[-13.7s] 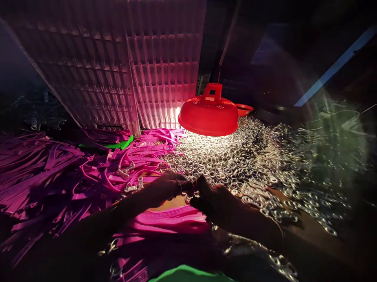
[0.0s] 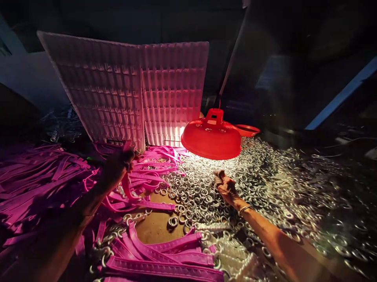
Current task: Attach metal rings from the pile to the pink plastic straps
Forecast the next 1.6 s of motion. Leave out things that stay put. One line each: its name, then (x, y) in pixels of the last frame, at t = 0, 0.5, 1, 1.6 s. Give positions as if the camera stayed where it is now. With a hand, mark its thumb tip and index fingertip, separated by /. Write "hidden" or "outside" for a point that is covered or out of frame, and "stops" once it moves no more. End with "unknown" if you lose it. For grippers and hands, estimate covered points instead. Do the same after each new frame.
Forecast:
pink plastic strap: (126, 183) (167, 203) (177, 192) (184, 199)
left hand: (142, 157)/(144, 160) (174, 209)/(171, 214) (184, 193)/(183, 198) (193, 201)/(192, 210)

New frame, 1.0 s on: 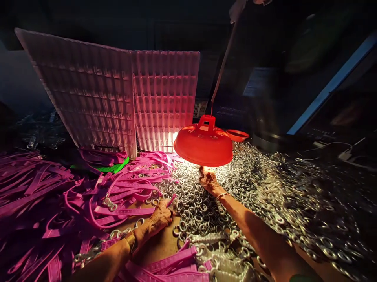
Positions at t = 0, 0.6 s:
pink plastic strap: (170, 202) (177, 210)
left hand: (177, 202)/(177, 208) (187, 212)/(186, 222)

